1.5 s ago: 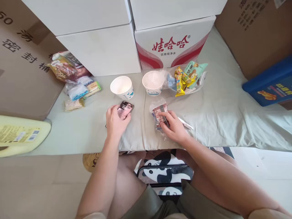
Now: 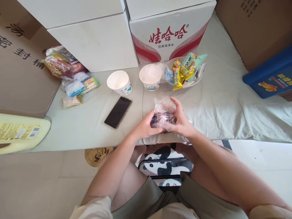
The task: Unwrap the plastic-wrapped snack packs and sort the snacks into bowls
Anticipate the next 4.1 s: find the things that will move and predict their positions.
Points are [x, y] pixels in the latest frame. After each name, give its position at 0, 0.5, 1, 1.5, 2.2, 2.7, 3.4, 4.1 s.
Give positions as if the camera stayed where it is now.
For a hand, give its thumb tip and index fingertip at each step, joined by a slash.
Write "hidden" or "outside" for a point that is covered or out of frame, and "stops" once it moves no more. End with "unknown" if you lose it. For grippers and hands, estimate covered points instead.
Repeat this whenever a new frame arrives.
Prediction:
dark blue and red-brown snack packets: [163, 118] [158, 114] [149, 107] [151, 108] [142, 102] [154, 112] [160, 114] [161, 116]
clear plastic wrap: [164, 113] [158, 112] [150, 106] [152, 108] [143, 101] [156, 110] [157, 113] [156, 115]
white craft knife: hidden hidden [172, 111] [172, 110] [165, 116] [181, 105] stops
left hand: [165, 129]/[164, 112] [159, 112]/[158, 105] [151, 110]/[144, 106] [152, 113]/[145, 102] [144, 105]/[135, 96] [152, 109]/[151, 108] [138, 111]/[140, 107] [138, 107]/[140, 108]
right hand: [162, 125]/[168, 98] [167, 116]/[159, 115] [172, 114]/[171, 107] [174, 112]/[171, 111] [166, 116]/[165, 123] [183, 107]/[181, 105] [182, 108]/[180, 107] [179, 111]/[176, 112]

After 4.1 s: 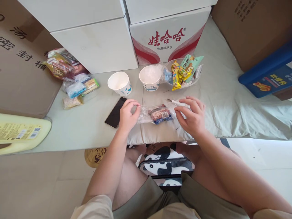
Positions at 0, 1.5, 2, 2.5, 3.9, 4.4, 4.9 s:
dark blue and red-brown snack packets: [161, 114] [171, 116] [208, 62] [190, 71] [190, 76] stops
clear plastic wrap: [156, 114] [152, 128] [159, 128] [159, 127] [158, 119] [158, 119] [161, 115]
left hand: [138, 106]/[140, 107] [136, 110]/[138, 112] [137, 110]/[138, 113] [139, 110]/[140, 113] [150, 120]/[157, 119] [134, 109]/[133, 108] [139, 107]/[139, 105]
right hand: [178, 109]/[175, 111] [168, 116]/[166, 108] [203, 61]/[198, 62] [173, 68]/[177, 74] [174, 127]/[169, 125] [182, 122]/[183, 119] [185, 115]/[190, 100]

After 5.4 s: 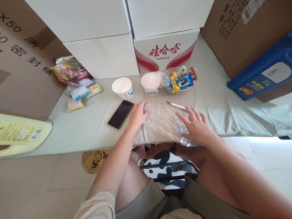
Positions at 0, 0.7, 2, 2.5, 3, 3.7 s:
clear plastic wrap: [168, 122] [171, 120] [168, 122] [168, 115] [166, 115] [165, 111]
left hand: [145, 111]/[147, 101] [163, 117]/[165, 116] [158, 117]/[154, 103] [162, 116]/[161, 113] [151, 109]/[152, 114] [168, 116]/[164, 112]
right hand: [184, 131]/[176, 114] [171, 116]/[174, 116] [172, 116]/[176, 103] [173, 112]/[175, 108] [181, 113]/[177, 112] [171, 115]/[167, 114]

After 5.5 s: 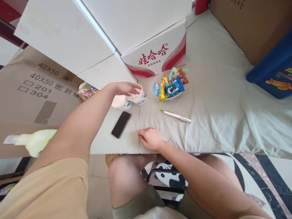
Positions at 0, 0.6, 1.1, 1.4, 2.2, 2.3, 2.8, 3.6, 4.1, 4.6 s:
white craft knife: [176, 116] [176, 116] [176, 116] [174, 117] [158, 123] [155, 122] [158, 123] [151, 128] [147, 127] [168, 119]
light blue snack packets: hidden [90, 112] [101, 120] [113, 129] [146, 131] [142, 133] [139, 126] [139, 125] [131, 124] [141, 128]
clear plastic wrap: hidden [89, 111] [99, 120] [110, 129] [145, 132] [141, 135] [138, 126] [139, 125] [131, 125] [141, 130]
left hand: [138, 93]/[140, 90] [94, 118]/[92, 113] unknown
right hand: [141, 137]/[140, 138] [143, 139]/[143, 141] [141, 139]/[142, 141] [163, 127]/[161, 126] [157, 127]/[158, 132] [154, 129]/[154, 131] [155, 125]/[157, 129] [150, 127]/[153, 135] [151, 130]/[153, 138] [171, 118]/[172, 113]

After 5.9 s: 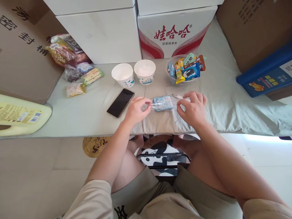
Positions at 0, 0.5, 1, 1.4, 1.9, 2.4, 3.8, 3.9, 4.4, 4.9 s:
light blue snack packets: [163, 103] [163, 104] [161, 104] [164, 106] [175, 103] [208, 73] [184, 66] [184, 66] [189, 67] [189, 67]
clear plastic wrap: [164, 106] [161, 118] [158, 121] [160, 118] [163, 116] [164, 113] [156, 114] [156, 114] [152, 112] [151, 117]
left hand: [149, 106]/[152, 105] [153, 112]/[153, 107] [157, 111]/[154, 106] [156, 103]/[153, 107] [153, 102]/[155, 104] [148, 99]/[147, 105] [144, 101]/[140, 107] [144, 101]/[140, 106] [144, 101]/[142, 105] [131, 92]/[133, 101]
right hand: [179, 105]/[177, 105] [171, 115]/[171, 116] [164, 115]/[163, 106] [161, 114]/[164, 103] [173, 105]/[171, 101] [203, 79]/[207, 77] [181, 76]/[182, 69] [181, 75]/[180, 70] [167, 97]/[165, 90] [161, 103]/[161, 103]

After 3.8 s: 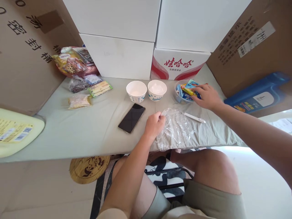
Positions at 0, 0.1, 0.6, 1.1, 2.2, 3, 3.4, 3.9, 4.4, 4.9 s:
clear plastic wrap: [176, 129] [175, 129] [173, 127] [174, 132] [173, 121] [187, 148] [177, 131] [178, 120] [175, 130] [178, 119]
left hand: [162, 117]/[159, 122] [162, 117]/[159, 122] [165, 117]/[162, 121] [158, 108]/[155, 117] [153, 114]/[150, 114] [170, 124]/[167, 125] [175, 117]/[173, 116] [173, 118]/[169, 115] [171, 120]/[167, 122] [175, 119]/[171, 116]
right hand: [191, 97]/[189, 91] [191, 95]/[188, 91] [183, 114]/[180, 107] [181, 119]/[178, 119] [198, 119]/[198, 121] [178, 143]/[174, 140] [179, 122]/[179, 123] [185, 121]/[180, 117] [180, 123]/[181, 122] [184, 118]/[180, 121]

